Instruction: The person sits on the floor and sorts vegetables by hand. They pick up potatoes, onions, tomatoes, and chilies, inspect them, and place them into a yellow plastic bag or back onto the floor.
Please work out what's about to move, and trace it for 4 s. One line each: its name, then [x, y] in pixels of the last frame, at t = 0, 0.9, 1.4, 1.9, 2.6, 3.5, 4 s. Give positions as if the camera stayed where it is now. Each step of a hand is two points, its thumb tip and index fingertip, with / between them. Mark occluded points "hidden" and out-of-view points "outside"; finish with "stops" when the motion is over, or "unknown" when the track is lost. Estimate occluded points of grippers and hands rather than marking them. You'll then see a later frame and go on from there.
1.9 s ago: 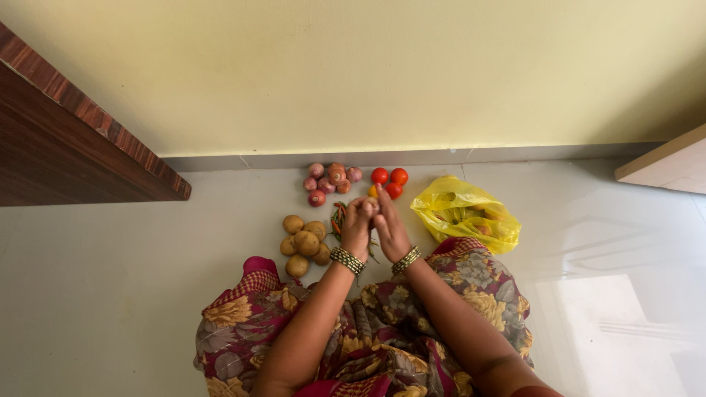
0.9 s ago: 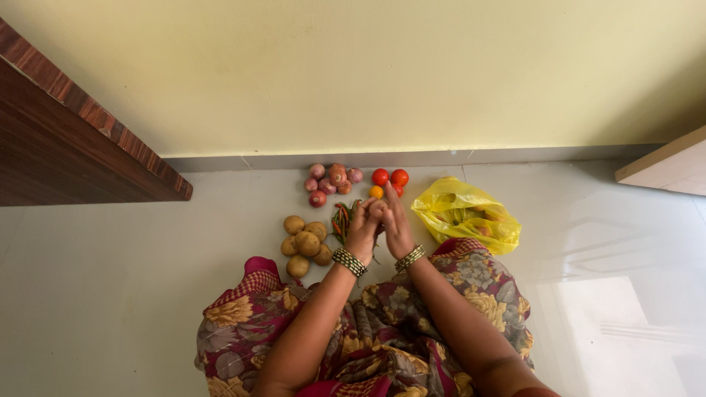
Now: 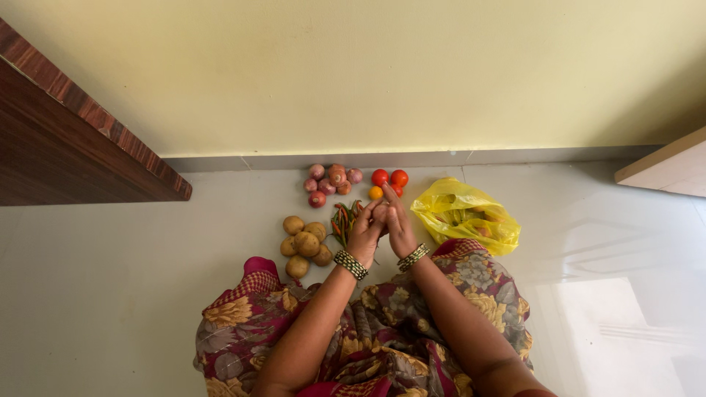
small pink onion: [382, 213] [388, 215] [359, 215] [373, 214] [359, 217] [359, 218] [385, 217]
left hand: [383, 213]/[384, 198] [380, 215]/[385, 205] [349, 203]/[357, 197] [369, 210]/[379, 200] [350, 201]/[359, 196] [349, 204]/[358, 199] [381, 220]/[386, 210]
right hand: [390, 208]/[386, 186] [399, 204]/[395, 185] [357, 236]/[363, 203] [376, 214]/[374, 200] [359, 235]/[363, 202] [359, 236]/[366, 203] [396, 205]/[392, 187]

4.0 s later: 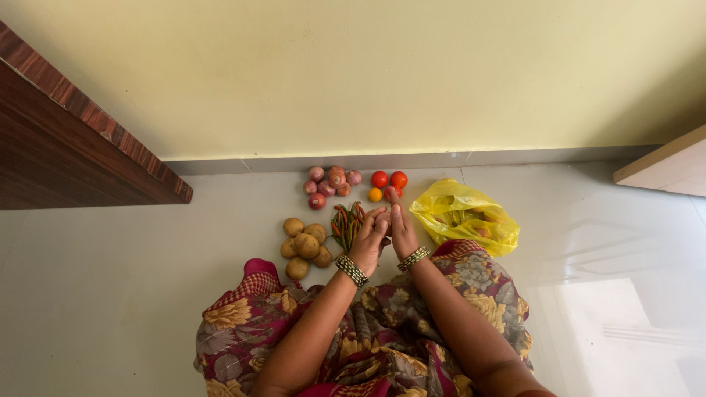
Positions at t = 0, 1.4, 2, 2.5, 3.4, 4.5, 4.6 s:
small pink onion: [385, 218] [371, 216] [377, 218] [359, 218] [364, 217] stops
left hand: [381, 221]/[386, 211] [366, 212]/[374, 206] [373, 216]/[382, 214] [344, 206]/[357, 202] [352, 206]/[365, 204] [373, 216]/[377, 208] [358, 209]/[367, 204]
right hand: [395, 207]/[392, 189] [375, 220]/[375, 199] [386, 213]/[386, 189] [361, 237]/[367, 203] [364, 232]/[371, 200] [379, 218]/[375, 199] [368, 227]/[370, 198]

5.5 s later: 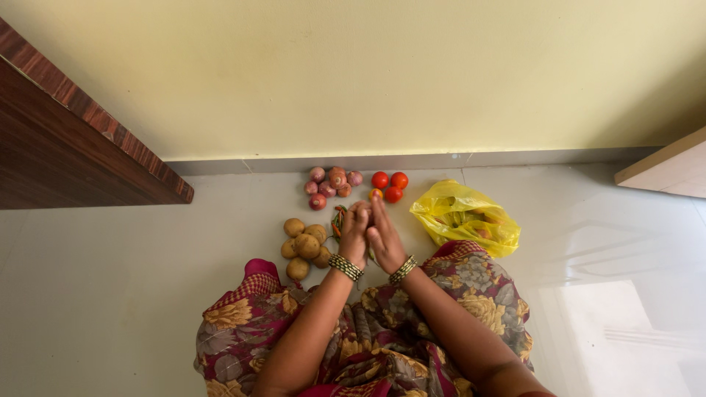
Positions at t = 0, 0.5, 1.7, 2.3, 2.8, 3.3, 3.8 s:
small pink onion: [368, 216] [369, 215] [383, 220] [359, 220] [379, 220] [358, 218] [378, 220]
left hand: [362, 209]/[368, 201] [362, 209]/[371, 202] [377, 220]/[387, 215] [348, 205]/[359, 200] [374, 217]/[379, 213] [343, 206]/[358, 201] [375, 221]/[388, 212]
right hand: [368, 227]/[376, 195] [371, 225]/[377, 195] [391, 210]/[388, 190] [356, 239]/[361, 204] [387, 212]/[388, 188] [358, 235]/[362, 203] [383, 213]/[374, 207]

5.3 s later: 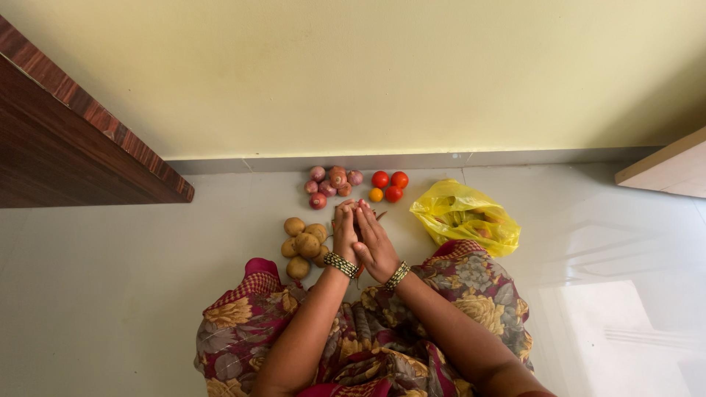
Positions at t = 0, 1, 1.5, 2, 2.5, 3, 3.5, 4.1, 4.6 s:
small pink onion: [356, 219] [370, 219] [373, 218] [361, 221] [374, 217] [369, 218] [379, 222] [362, 220] [373, 216]
left hand: [343, 206]/[355, 202] [357, 213]/[376, 207] [371, 215]/[375, 208] [348, 208]/[359, 205] [368, 211]/[377, 209] [355, 212]/[372, 203] [382, 220]/[385, 212] [353, 209]/[360, 208] [369, 213]/[375, 209]
right hand: [353, 243]/[360, 206] [369, 225]/[372, 200] [382, 214]/[374, 198] [359, 235]/[363, 202] [378, 218]/[382, 191] [368, 226]/[372, 199] [390, 213]/[377, 201] [362, 233]/[369, 201] [380, 217]/[384, 192]

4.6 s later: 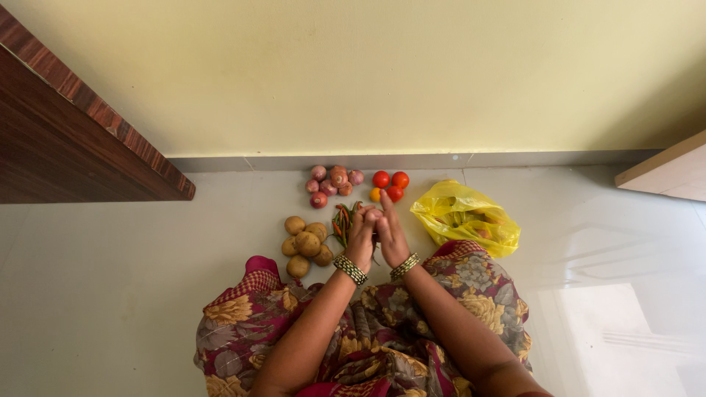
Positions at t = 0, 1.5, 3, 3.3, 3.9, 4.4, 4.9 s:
small pink onion: [374, 216] [366, 218] hidden [335, 201] stops
left hand: [370, 213]/[376, 208] [357, 208]/[368, 204] [316, 201]/[311, 197] [322, 207]/[317, 203] [338, 219]/[333, 215] [437, 241]/[444, 222] [429, 245]/[426, 219]
right hand: [381, 217]/[385, 192] [364, 232]/[370, 199] [336, 206]/[333, 197] [379, 215]/[381, 215] [458, 220]/[458, 218] [460, 254]/[461, 242] [449, 218]/[450, 212]

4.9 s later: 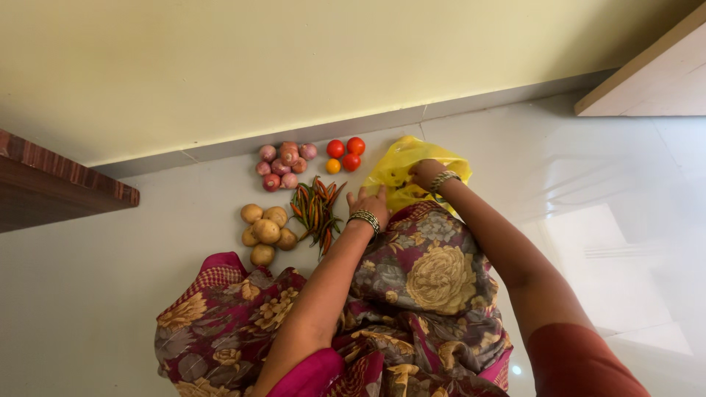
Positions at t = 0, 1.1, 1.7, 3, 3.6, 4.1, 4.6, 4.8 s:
handful of red chilies: hidden hidden [423, 170] [321, 186] [317, 182] [317, 187] [338, 185] [314, 184]
left hand: [388, 210]/[381, 185] [385, 183]/[367, 155] [372, 174]/[371, 175] [308, 203]/[307, 196] [326, 200]/[331, 205] [331, 204]/[330, 207] [339, 215]/[335, 222] [320, 204]/[320, 209]
right hand: [410, 180]/[410, 174] [410, 191]/[404, 160] [426, 171]/[419, 158] [331, 178]/[321, 173] [320, 184]/[314, 171] [322, 187]/[313, 180] [348, 160]/[337, 167] [318, 189]/[315, 191]

